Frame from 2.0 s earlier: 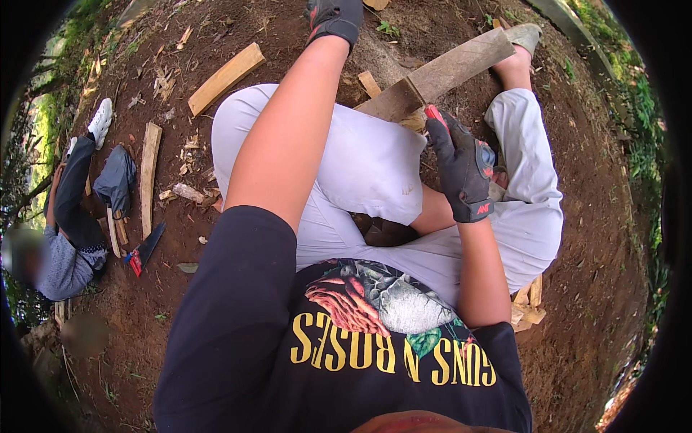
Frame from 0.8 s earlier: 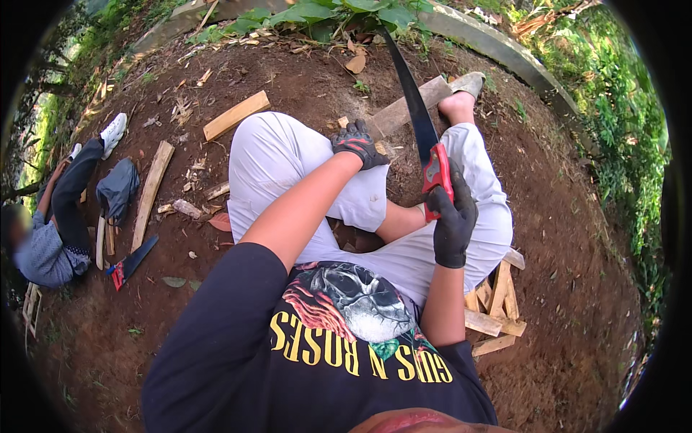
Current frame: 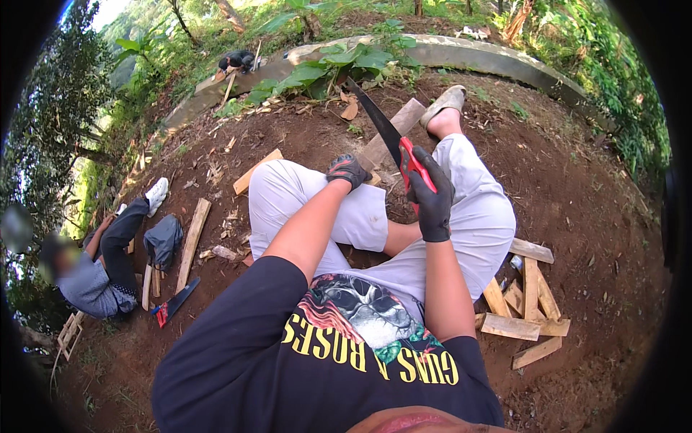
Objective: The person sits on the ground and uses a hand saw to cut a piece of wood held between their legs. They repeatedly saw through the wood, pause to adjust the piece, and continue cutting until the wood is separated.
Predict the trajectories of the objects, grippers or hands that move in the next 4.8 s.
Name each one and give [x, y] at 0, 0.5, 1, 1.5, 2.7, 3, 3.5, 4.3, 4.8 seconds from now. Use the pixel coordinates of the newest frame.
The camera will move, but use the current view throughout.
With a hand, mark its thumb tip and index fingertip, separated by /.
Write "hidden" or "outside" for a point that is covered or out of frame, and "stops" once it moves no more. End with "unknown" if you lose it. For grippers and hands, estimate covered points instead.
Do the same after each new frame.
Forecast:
red-handled hand saw: [389, 135] [375, 142] [365, 154] [351, 147] [351, 145] [342, 138] [344, 130] [351, 143] [338, 128]
grey-brown wooden plank: [386, 139] [386, 131] [386, 137] [388, 136] [390, 135] [392, 125] [404, 122] [390, 132] [393, 125]
left hand: [367, 176]/[351, 162] [361, 167]/[350, 158] [371, 170]/[356, 158] [365, 165]/[360, 158] [369, 167]/[361, 160] [370, 164]/[362, 156] [374, 163]/[369, 154] [366, 165]/[359, 156] [373, 164]/[364, 155]
right hand: [413, 174]/[416, 151] [394, 183]/[399, 157] [385, 190]/[386, 167] [373, 172]/[374, 152] [365, 156]/[368, 139] [358, 150]/[361, 134] [356, 145]/[358, 131] [370, 166]/[367, 146] [351, 148]/[352, 132]

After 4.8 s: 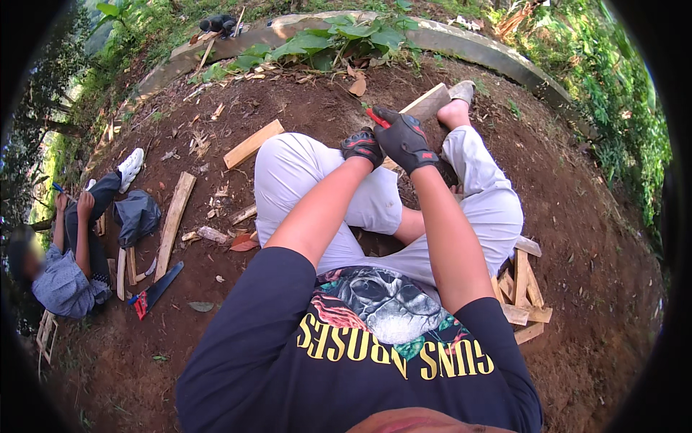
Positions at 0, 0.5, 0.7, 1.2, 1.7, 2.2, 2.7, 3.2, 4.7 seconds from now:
red-handled hand saw: [367, 109] [394, 136] [374, 108] [407, 155] [390, 137] [391, 143] [374, 126] [409, 157] [411, 174]
grey-brown wooden plank: [412, 113] [402, 124] [433, 106] [405, 124] [404, 121] [393, 125] [402, 128] [390, 131] [390, 131]
left hand: [386, 148]/[375, 138] [383, 156]/[368, 142] [386, 153]/[373, 135] [385, 156]/[370, 141] [379, 154]/[363, 132] [373, 163]/[360, 150] [384, 168]/[371, 158] [345, 108]/[340, 111] [320, 70]/[314, 71]
right hand: [380, 132]/[379, 115] [418, 155]/[416, 136] [382, 116]/[384, 114] [437, 193]/[435, 167] [402, 171]/[404, 148] [414, 179]/[414, 155] [395, 155]/[395, 136] [452, 212]/[453, 189] [437, 223]/[436, 197]

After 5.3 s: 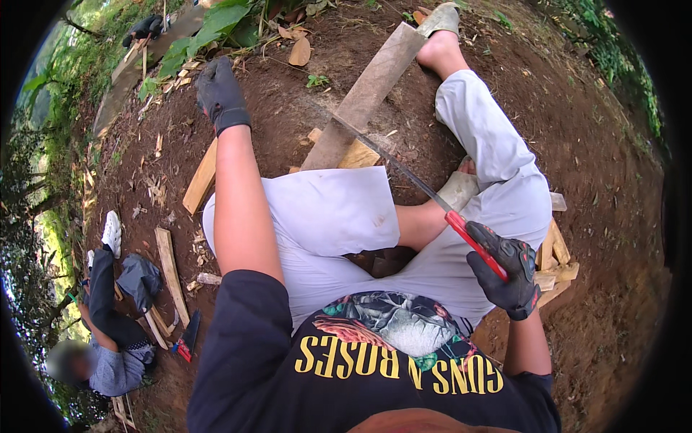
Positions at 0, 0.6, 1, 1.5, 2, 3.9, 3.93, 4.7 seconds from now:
red-handled hand saw: [417, 182] [373, 135] [372, 124] [424, 170] [323, 113] [335, 113] [345, 121] [351, 126]
left hand: [224, 59]/[221, 64] [227, 60]/[223, 65] [241, 48]/[237, 52] [237, 54]/[234, 60] [236, 54]/[230, 62] [236, 56]/[233, 61] [236, 56]/[234, 62] [241, 53]/[236, 60]
right hand: [469, 253]/[464, 221] [441, 208]/[439, 177] [437, 177]/[433, 145] [491, 258]/[494, 224] [364, 154]/[357, 125] [389, 167]/[385, 135] [401, 176]/[397, 144] [397, 176]/[394, 143]

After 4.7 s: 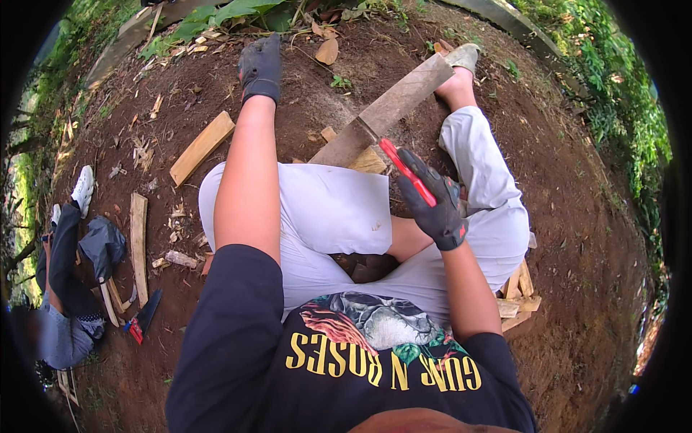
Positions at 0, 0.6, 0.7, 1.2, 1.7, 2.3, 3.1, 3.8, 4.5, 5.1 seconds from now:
red-handled hand saw: [372, 132] [361, 122] [360, 121] [405, 178] [397, 166] [347, 104] [326, 85] [375, 137] [384, 124] [415, 175]
left hand: [279, 35]/[268, 41] [270, 32]/[253, 40] [265, 29]/[248, 38] [267, 33]/[259, 39] [259, 34]/[249, 44] [270, 34]/[259, 40] [269, 38]/[263, 43] [286, 30]/[274, 39] [281, 25]/[277, 38] [296, 28]/[291, 37]
right hand: [404, 187]/[408, 157] [384, 174]/[384, 145] [383, 171]/[382, 141] [432, 236]/[435, 206] [426, 226]/[429, 196] [380, 148]/[379, 119] [344, 132]/[339, 97] [401, 185]/[400, 156] [419, 169]/[429, 141] [451, 246]/[451, 213]

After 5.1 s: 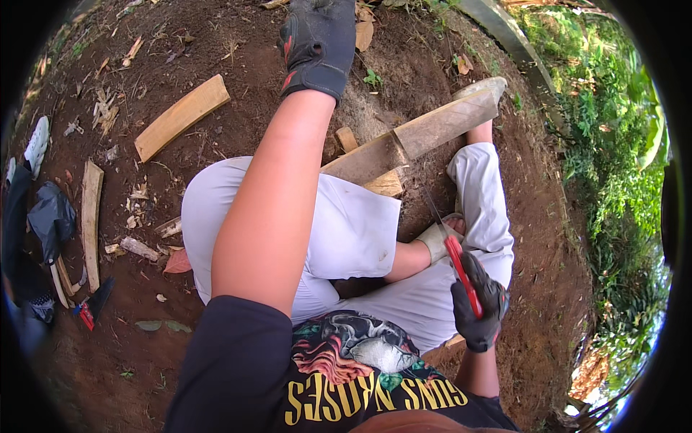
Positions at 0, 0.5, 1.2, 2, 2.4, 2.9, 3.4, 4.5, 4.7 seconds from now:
red-handled hand saw: [434, 208] [415, 192] [416, 200] [429, 226] [407, 131] [442, 243] [385, 102] [421, 193] [439, 240]
grey-brown wooden plank: [409, 141] [409, 141] [409, 141] [409, 141] [428, 129] [426, 137] [431, 122] [426, 137] [427, 139]
left hand: outside/[333, 6] [294, 10]/[293, 5] [312, 6]/[304, 12] [303, 2]/[287, 10] [339, 137]/[316, 110] [363, 158]/[329, 113] [368, 151]/[341, 106] [373, 158]/[338, 112] [368, 163]/[330, 118]
right hand: [456, 288]/[463, 258] [429, 257]/[439, 227] [422, 274]/[433, 247] [432, 298]/[444, 272] [411, 186]/[416, 152] [446, 297]/[458, 270] [394, 148]/[400, 114] [425, 250]/[437, 221] [443, 296]/[455, 270]

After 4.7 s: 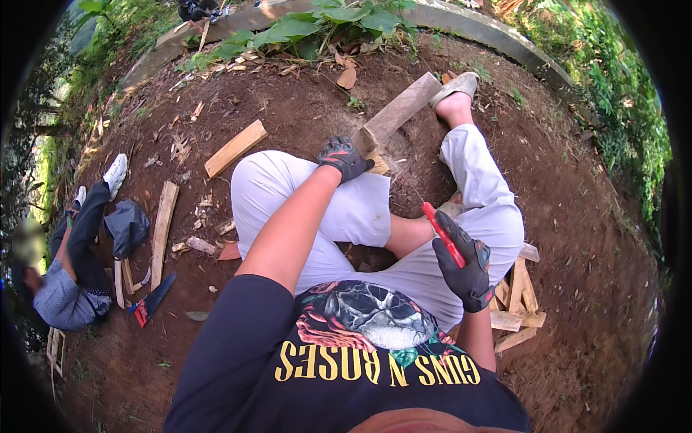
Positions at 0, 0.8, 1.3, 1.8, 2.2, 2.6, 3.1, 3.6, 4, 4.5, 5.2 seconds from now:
red-handled hand saw: [412, 187] [419, 188] [344, 109] [424, 194] [385, 147] [373, 130] [378, 136] [400, 159] [388, 152] [406, 176] [337, 101]
grey-brown wooden plank: [385, 121] [396, 121] [405, 114] [387, 123] [387, 121] [390, 117] [391, 120] [384, 119] [384, 125] [381, 122] [388, 111]
left hand: [370, 164]/[340, 139] [349, 152]/[341, 135] [360, 155]/[365, 136] [374, 157]/[346, 129] [379, 160]/[356, 135] [381, 152]/[367, 140] [381, 156]/[367, 142] [376, 159]/[349, 130] [376, 163]/[346, 135] [371, 160]/[342, 133] [369, 161]/[355, 134]
right hand: [434, 241]/[437, 213] [414, 231]/[418, 202] [347, 137]/[342, 115] [456, 250]/[458, 225] [410, 180]/[408, 155] [408, 168]/[407, 145] [412, 174]/[410, 151] [426, 202]/[427, 176] [411, 194]/[411, 170] [432, 228]/[433, 197] [352, 128]/[353, 106]

